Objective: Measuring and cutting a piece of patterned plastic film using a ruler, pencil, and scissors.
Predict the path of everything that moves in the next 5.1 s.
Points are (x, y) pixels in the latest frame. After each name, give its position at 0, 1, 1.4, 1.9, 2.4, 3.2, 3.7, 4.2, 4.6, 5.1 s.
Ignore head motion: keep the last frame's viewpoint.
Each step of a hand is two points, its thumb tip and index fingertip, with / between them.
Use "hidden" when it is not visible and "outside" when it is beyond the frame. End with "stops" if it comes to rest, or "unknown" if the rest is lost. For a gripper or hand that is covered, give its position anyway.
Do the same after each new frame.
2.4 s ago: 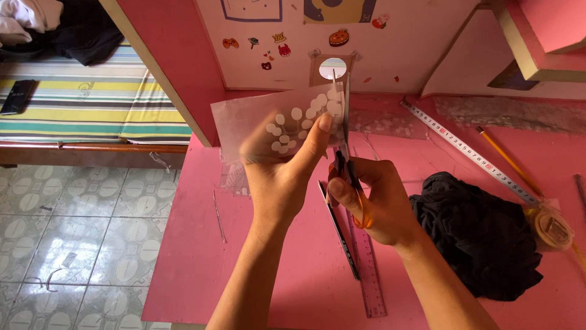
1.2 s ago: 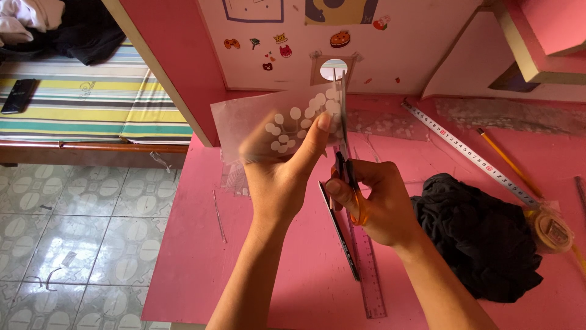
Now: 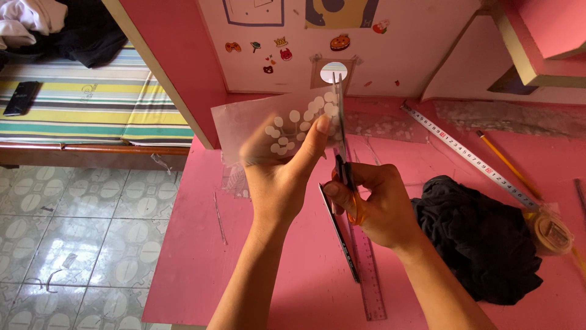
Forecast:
translucent plastic film piece with white dot pattern: (277, 126) (277, 127) (276, 128) (276, 128) (277, 128) (273, 120) (281, 112) (277, 223) (274, 244) (278, 259)
orange-handled scissors: (343, 159) (343, 160) (342, 161) (342, 161) (343, 162) (381, 138) (416, 122) (391, 143) (390, 157) (384, 167)
left hand: (326, 122)/(322, 141) (325, 121)/(309, 150) (325, 122)/(305, 154) (325, 122)/(312, 150) (324, 122)/(314, 148) (313, 117)/(308, 125) (314, 120)/(314, 124) (297, 237)/(287, 218) (279, 269)/(268, 237) (275, 302)/(284, 270)
right hand: (323, 182)/(339, 203) (322, 184)/(337, 206) (320, 184)/(337, 206) (320, 185)/(337, 207) (321, 186)/(337, 207) (363, 157)/(336, 153) (382, 147)/(365, 119) (391, 160)/(409, 154) (393, 168)/(402, 174) (349, 301)/(354, 251)

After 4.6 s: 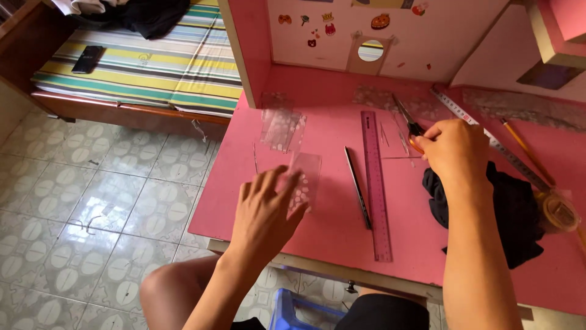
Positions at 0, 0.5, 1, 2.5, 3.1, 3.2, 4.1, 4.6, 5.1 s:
translucent plastic film piece with white dot pattern: (303, 182) (307, 192) (314, 192) (326, 196) stops
pink transparent ruler: (375, 183) (375, 183) (370, 192) (331, 181) stops
left hand: (305, 203)/(300, 173) (300, 225)/(311, 200) (305, 226)/(318, 200) (315, 221)/(331, 200) stops
right hand: (415, 137)/(423, 144) (362, 233)/(372, 193) (390, 250)/(387, 228) (326, 260)/(343, 221) (324, 263)/(343, 214) (325, 263)/(343, 215) (326, 263)/(343, 217) (327, 263)/(344, 219) (327, 264)/(326, 225)

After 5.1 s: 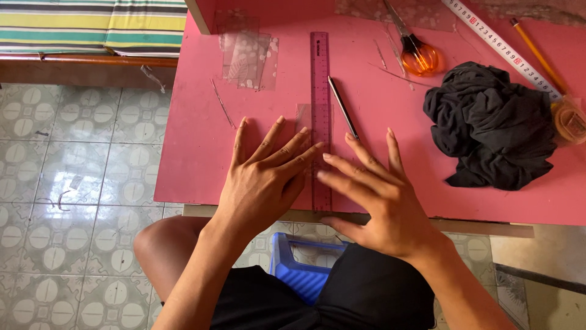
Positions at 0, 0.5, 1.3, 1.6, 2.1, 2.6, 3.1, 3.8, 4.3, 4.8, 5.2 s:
left hand: (307, 172)/(323, 143) (304, 167)/(324, 140) (307, 166)/(325, 138) (305, 166)/(326, 138) (305, 165)/(324, 135) (306, 162)/(323, 133) (306, 157)/(315, 132) (310, 158)/(316, 128) (320, 163)/(321, 135) (327, 170)/(319, 134) (324, 171)/(314, 141)
right hand: (323, 217)/(319, 174) (319, 210)/(322, 194) (326, 211)/(327, 165) (325, 211)/(327, 169) (324, 211)/(326, 172) (324, 211)/(326, 172) (324, 210)/(326, 171) (324, 211)/(328, 175) (323, 211)/(329, 173) (325, 212)/(326, 167) (347, 122)/(365, 91)

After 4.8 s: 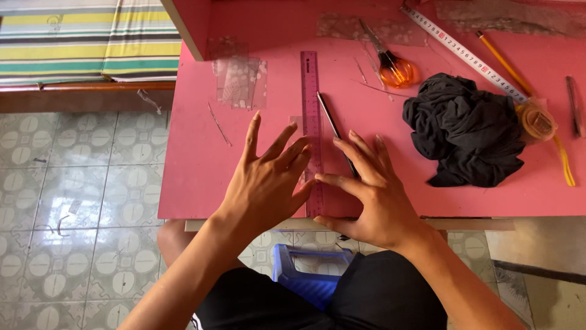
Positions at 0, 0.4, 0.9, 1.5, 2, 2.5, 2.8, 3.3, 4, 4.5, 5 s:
black pencil: (338, 136) (338, 136) (338, 141) (397, 87) (375, 105) (370, 109) (388, 107) (387, 126) stops
left hand: (317, 179)/(307, 147) (314, 180)/(303, 154) (315, 186)/(307, 153) (313, 188)/(305, 153) (313, 193)/(294, 148) (316, 194)/(310, 125) (317, 192)/(314, 122) (319, 192)/(312, 123) (313, 202)/(311, 122) stops
right hand: (317, 218)/(315, 177) (332, 135)/(345, 106) (347, 124)/(341, 120) (366, 90)/(367, 89) (337, 112)/(354, 108) (335, 113)/(352, 111) (347, 106)/(352, 103) (341, 121)/(341, 119) stops

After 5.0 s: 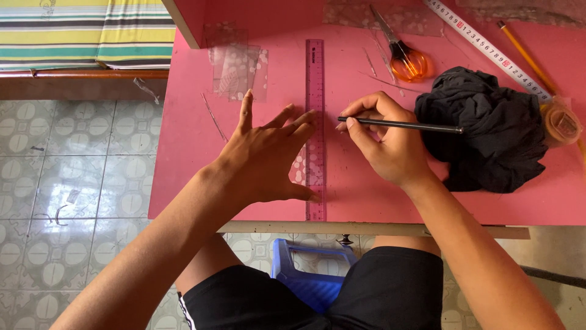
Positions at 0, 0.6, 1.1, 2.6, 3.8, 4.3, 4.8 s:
translucent plastic film piece with white dot pattern: (307, 149) (307, 149) (307, 149) (307, 149) (307, 149) (307, 149) (274, 136)
pink transparent ruler: (315, 129) (316, 130) (315, 132) (315, 132) (315, 132) (305, 110) (282, 106)
black pencil: (400, 125) (401, 119) (385, 106) (387, 170) (407, 95) (368, 131) (368, 131)
left hand: (315, 202)/(317, 116) (316, 202)/(318, 116) (317, 202)/(321, 113) (323, 204)/(313, 124) (318, 205)/(316, 120) (299, 172)/(307, 134) (288, 162)/(290, 135)
right hand: (349, 118)/(349, 116) (351, 116)/(349, 114) (336, 116)/(345, 116) (334, 185)/(345, 183) (363, 86)/(365, 86) (317, 117)/(315, 82) (306, 109)/(308, 105)

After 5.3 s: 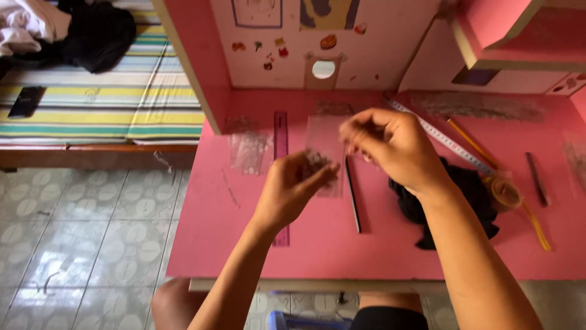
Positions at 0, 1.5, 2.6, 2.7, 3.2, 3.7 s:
translucent plastic film piece with white dot pattern: (325, 156) (296, 73) (310, 78) stops
orange-handled scissors: hidden (351, 117) (339, 130) stops
left hand: (341, 170)/(335, 169) (311, 98)/(305, 76) (325, 105)/(316, 112) stops
right hand: (343, 131)/(341, 130) (343, 136)/(335, 119) (340, 149)/(319, 131) (340, 149)/(318, 127) (339, 149)/(317, 129) (338, 147)/(319, 137)

